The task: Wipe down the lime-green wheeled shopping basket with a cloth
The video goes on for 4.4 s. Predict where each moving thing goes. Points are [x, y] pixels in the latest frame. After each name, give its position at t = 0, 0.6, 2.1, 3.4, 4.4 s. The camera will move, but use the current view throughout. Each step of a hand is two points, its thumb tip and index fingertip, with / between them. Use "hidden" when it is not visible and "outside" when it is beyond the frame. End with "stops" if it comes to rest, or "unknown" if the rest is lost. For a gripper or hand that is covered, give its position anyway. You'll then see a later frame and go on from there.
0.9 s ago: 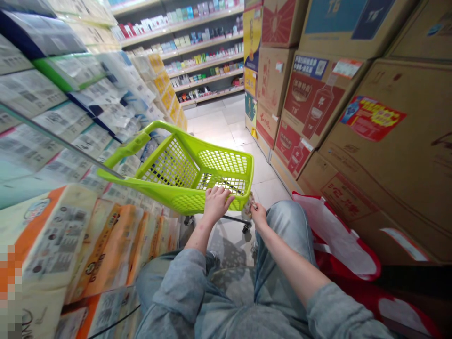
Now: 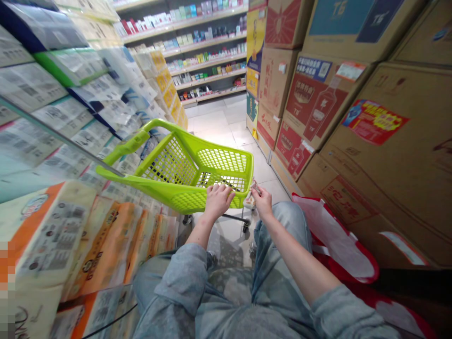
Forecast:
lime-green wheeled shopping basket: [191, 170] [191, 171] [184, 171] [183, 175] [183, 175]
crumpled grey-white cloth: [251, 195] [256, 177] [239, 182] [244, 200] [242, 185]
left hand: [234, 194]/[231, 194] [235, 194]/[232, 195] [208, 188]/[205, 189] [212, 187]/[212, 189] [212, 188]/[212, 188]
right hand: [252, 188]/[249, 188] [255, 171]/[253, 172] [241, 178]/[242, 184] [247, 197]/[247, 196] [245, 184]/[240, 179]

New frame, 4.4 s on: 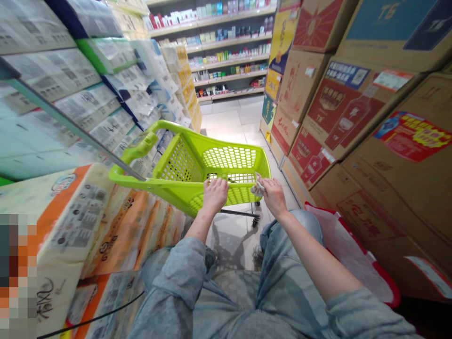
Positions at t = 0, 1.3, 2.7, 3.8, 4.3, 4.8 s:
lime-green wheeled shopping basket: [201, 170] [199, 170] [210, 172] [213, 173] stops
crumpled grey-white cloth: [258, 187] [228, 185] [250, 180] [241, 188] [274, 180] [262, 184]
left hand: [228, 186]/[227, 186] [199, 183]/[197, 184] [215, 185]/[210, 186] [221, 184]/[217, 187] stops
right hand: [261, 186]/[256, 181] [228, 183]/[225, 180] [253, 180]/[247, 176] [243, 191]/[238, 185] [277, 179]/[272, 175] [267, 183]/[262, 179]

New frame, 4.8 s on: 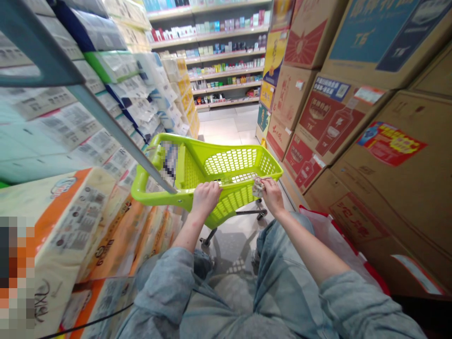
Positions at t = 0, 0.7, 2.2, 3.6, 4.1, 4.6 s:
crumpled grey-white cloth: [258, 187] [244, 190] [233, 188] [228, 191] [239, 193] [243, 191]
left hand: [221, 189]/[216, 191] [217, 189]/[216, 190] [217, 190]/[221, 185] [211, 187]/[207, 191] stops
right hand: [263, 186]/[258, 183] [249, 189]/[243, 185] [235, 187]/[227, 181] [229, 192]/[224, 189] [242, 192]/[238, 188] [248, 188]/[244, 183]

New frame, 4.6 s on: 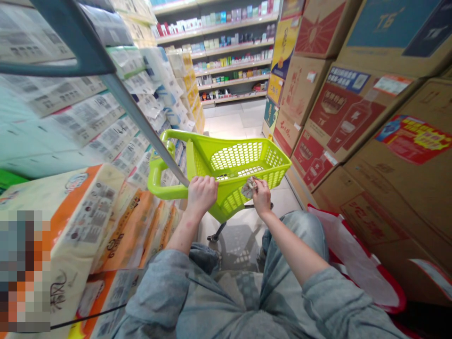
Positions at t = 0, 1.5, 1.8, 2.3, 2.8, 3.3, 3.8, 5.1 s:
crumpled grey-white cloth: [249, 188] [252, 190] [256, 197] [256, 194] [253, 194] [250, 194] [241, 198] [239, 205]
right hand: [254, 186]/[251, 180] [253, 189]/[251, 185] [258, 197]/[256, 196] [259, 193]/[256, 192] unknown

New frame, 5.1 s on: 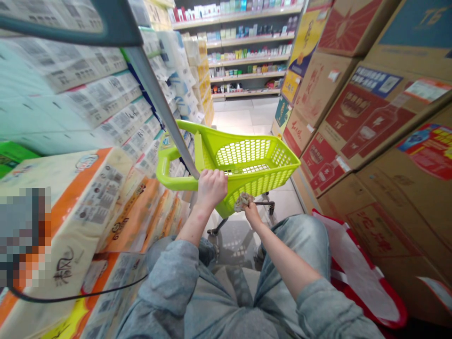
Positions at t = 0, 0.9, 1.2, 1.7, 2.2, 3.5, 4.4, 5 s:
crumpled grey-white cloth: [243, 202] [250, 177] [240, 179] [248, 180] [251, 179] [226, 182] [240, 192] [227, 191]
left hand: [227, 177]/[223, 181] [227, 177]/[223, 182] [227, 177]/[223, 181] [214, 187]/[224, 174] [190, 178]/[191, 178] [207, 177]/[198, 180] [218, 172]/[210, 176] [217, 176]/[215, 174]
right hand: [244, 205]/[241, 196] [252, 179]/[247, 171] [241, 179]/[235, 173] [252, 178]/[246, 175] [253, 178]/[248, 172] [224, 190]/[216, 183] [237, 194]/[234, 191] [224, 194]/[222, 192]

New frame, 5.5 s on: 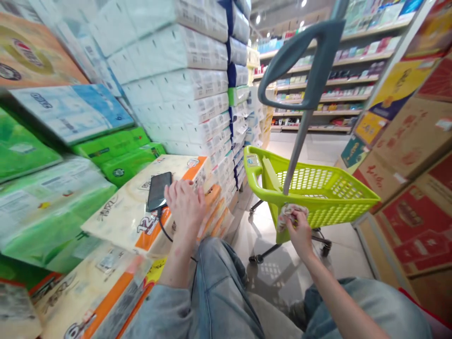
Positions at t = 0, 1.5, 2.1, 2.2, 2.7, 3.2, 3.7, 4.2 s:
crumpled grey-white cloth: [289, 217] [309, 202] [280, 178] [287, 164] [301, 147] [285, 195] [316, 204] [290, 205]
left hand: [201, 188]/[194, 182] [273, 184]/[264, 193] [265, 183]/[262, 195] [266, 184]/[264, 196] [269, 187]/[268, 199] [271, 187]/[269, 201] [275, 186]/[272, 197] [276, 181]/[274, 198]
right hand: [286, 217]/[287, 214] [311, 196]/[307, 200] [282, 174]/[288, 167] [285, 158]/[294, 150] [307, 121]/[300, 136] [285, 188]/[284, 187] [319, 207]/[317, 203] [284, 213]/[295, 198]

